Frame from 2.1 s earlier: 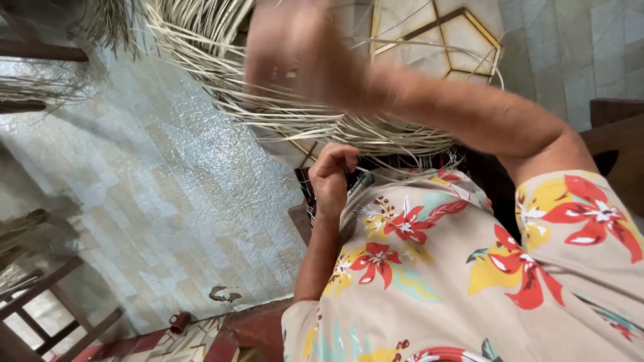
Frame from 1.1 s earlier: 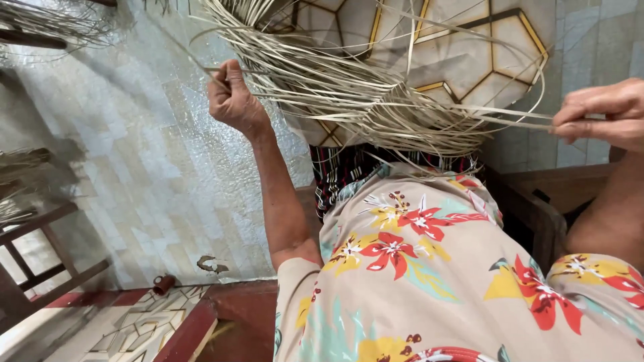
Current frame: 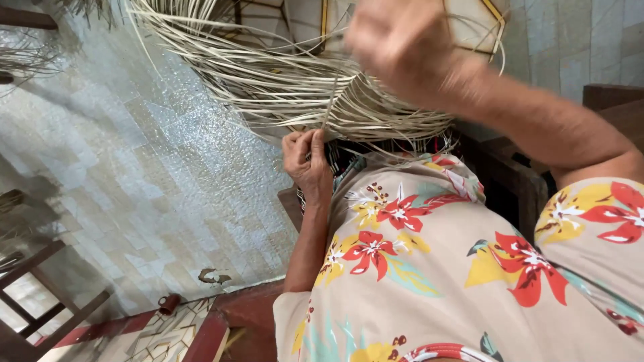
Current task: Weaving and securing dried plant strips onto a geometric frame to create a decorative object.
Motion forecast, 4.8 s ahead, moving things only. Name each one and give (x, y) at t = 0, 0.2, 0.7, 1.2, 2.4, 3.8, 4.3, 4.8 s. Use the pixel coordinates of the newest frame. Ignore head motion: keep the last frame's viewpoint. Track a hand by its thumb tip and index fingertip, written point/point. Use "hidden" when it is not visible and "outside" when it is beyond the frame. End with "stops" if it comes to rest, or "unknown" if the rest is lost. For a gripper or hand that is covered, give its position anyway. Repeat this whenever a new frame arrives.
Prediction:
left hand: (320, 132)/(321, 132) (322, 124)/(323, 123) (322, 121)/(326, 127) (320, 120)/(324, 134) (321, 120)/(321, 118) (324, 110)/(328, 121) (323, 112)/(327, 124) (335, 114)/(334, 125)
right hand: (379, 18)/(350, 14) (335, 124)/(354, 106) (327, 120)/(351, 112) (324, 124)/(318, 124) (318, 126)/(325, 121) (479, 36)/outside (343, 122)/(353, 124) (395, 88)/(394, 63)

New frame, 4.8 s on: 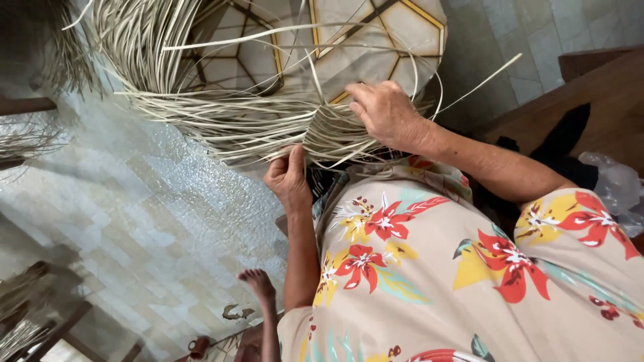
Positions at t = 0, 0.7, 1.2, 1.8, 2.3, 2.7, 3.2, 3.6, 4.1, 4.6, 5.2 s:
partly woven bundle of dried plant strips: (314, 126) (293, 110) (294, 155) (306, 102) (295, 107) (302, 116) stops
left hand: (299, 143)/(301, 153) (269, 138)/(278, 142) (233, 170)/(283, 128) (135, 121)/(126, 84) (258, 136)/(266, 128) (303, 127)/(287, 130) (293, 138)/(293, 135) (284, 131)/(277, 138) (284, 146)/(286, 151) (298, 143)/(276, 157) (296, 132)/(279, 150)
right hand: (348, 108)/(343, 86) (351, 128)/(341, 80) (355, 153)/(330, 124) (382, 114)/(354, 86) (340, 156)/(342, 84) (329, 133)/(337, 87) (331, 127)/(327, 91) stops

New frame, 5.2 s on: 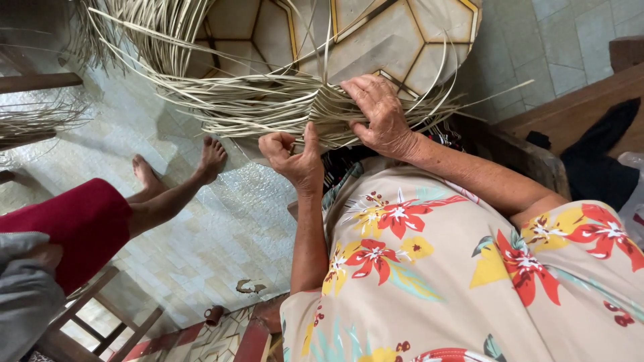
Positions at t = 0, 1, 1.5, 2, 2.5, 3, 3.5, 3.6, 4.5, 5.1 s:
left hand: (310, 123)/(292, 141) (316, 107)/(293, 129) (323, 102)/(291, 123) (297, 104)/(289, 126) (257, 148)/(279, 162) (331, 143)/(325, 146) (307, 145)/(301, 139) (316, 143)/(312, 137) (327, 137)/(315, 140) (317, 133)/(314, 144)
right hand: (349, 119)/(342, 85) (349, 118)/(343, 85) (350, 118)/(344, 85) (348, 126)/(353, 77) (365, 129)/(361, 88) (353, 139)/(355, 110) (351, 122)/(358, 113) (351, 125)/(355, 112) (348, 129)/(354, 112) (348, 132)/(352, 114)

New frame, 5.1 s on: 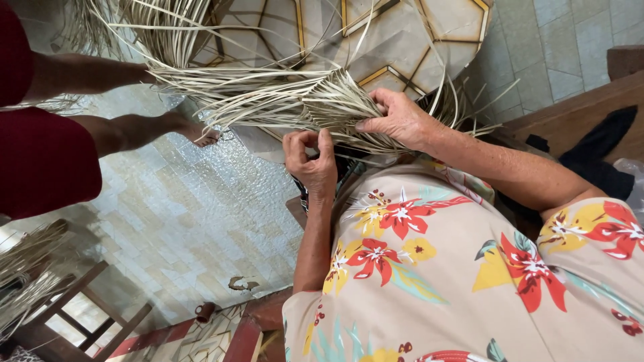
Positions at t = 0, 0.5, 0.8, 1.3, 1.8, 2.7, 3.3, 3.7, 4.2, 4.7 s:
partly woven bundle of dried plant strips: (316, 103) (316, 103) (316, 102) (316, 102) (312, 101) (318, 106) (323, 110) (307, 108) stops
left hand: (322, 126)/(318, 137) (317, 122)/(316, 141) (310, 116)/(314, 138) (309, 112)/(311, 136) (290, 120)/(298, 143) (294, 131)/(302, 148) (326, 88)/(314, 105) (271, 103)/(297, 118) (276, 100)/(293, 123) (297, 113)/(297, 114)
right hand: (352, 126)/(357, 108) (353, 128)/(357, 109) (354, 127)/(358, 108) (353, 129)/(358, 108) (357, 129)/(361, 97) (356, 123)/(347, 111) (346, 137)/(345, 132) (360, 123)/(359, 123) (358, 125)/(356, 125) (357, 119)/(355, 120)

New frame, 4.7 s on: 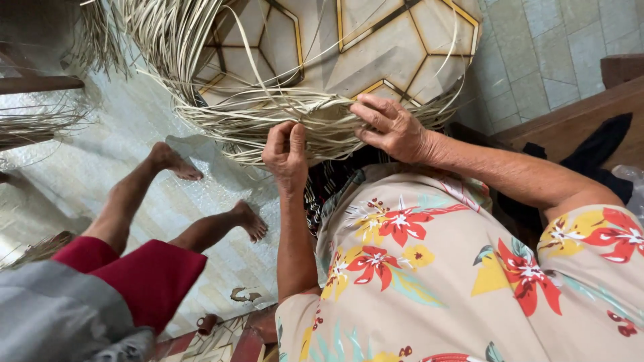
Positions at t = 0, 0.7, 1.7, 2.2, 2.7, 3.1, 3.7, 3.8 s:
partly woven bundle of dried plant strips: (307, 121) (299, 118) (302, 130) (309, 129) (309, 134) stops
left hand: (297, 124)/(298, 125) (300, 121)/(295, 135) (290, 122)/(290, 120) (302, 132)/(299, 130) (301, 135)/(302, 135) stops
right hand: (355, 130)/(354, 130) (417, 124)/(397, 98) (324, 144)/(326, 141) (326, 143)/(329, 143) (318, 136)/(324, 136) (321, 140)/(325, 138) (329, 140)/(328, 145) (323, 147)/(329, 145)

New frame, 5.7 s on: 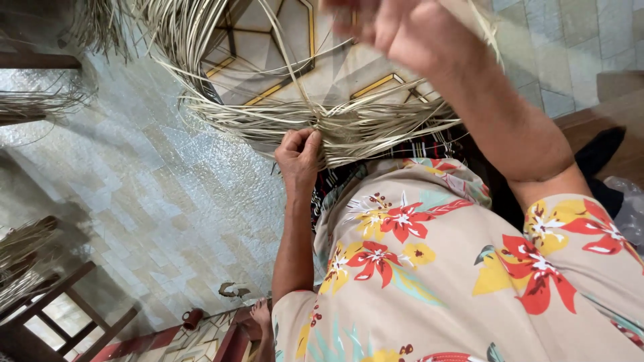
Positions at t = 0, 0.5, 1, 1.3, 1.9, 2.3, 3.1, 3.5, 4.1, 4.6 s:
left hand: (316, 134)/(319, 134) (318, 132)/(315, 135) (322, 132)/(318, 135) (322, 131)/(320, 132) (317, 123)/(321, 130) (310, 132)/(307, 129) (306, 136)/(299, 130) (318, 132)/(313, 128) (314, 130)/(314, 133) (319, 129)/(321, 129)
right hand: (372, 62)/(368, 41) (326, 134)/(321, 133) (328, 130)/(320, 129) (330, 126)/(318, 126) (320, 128)/(322, 127) (320, 133)/(315, 132) (334, 130)/(324, 115) (333, 134)/(326, 122) (310, 119)/(313, 124) (317, 122)/(320, 124)

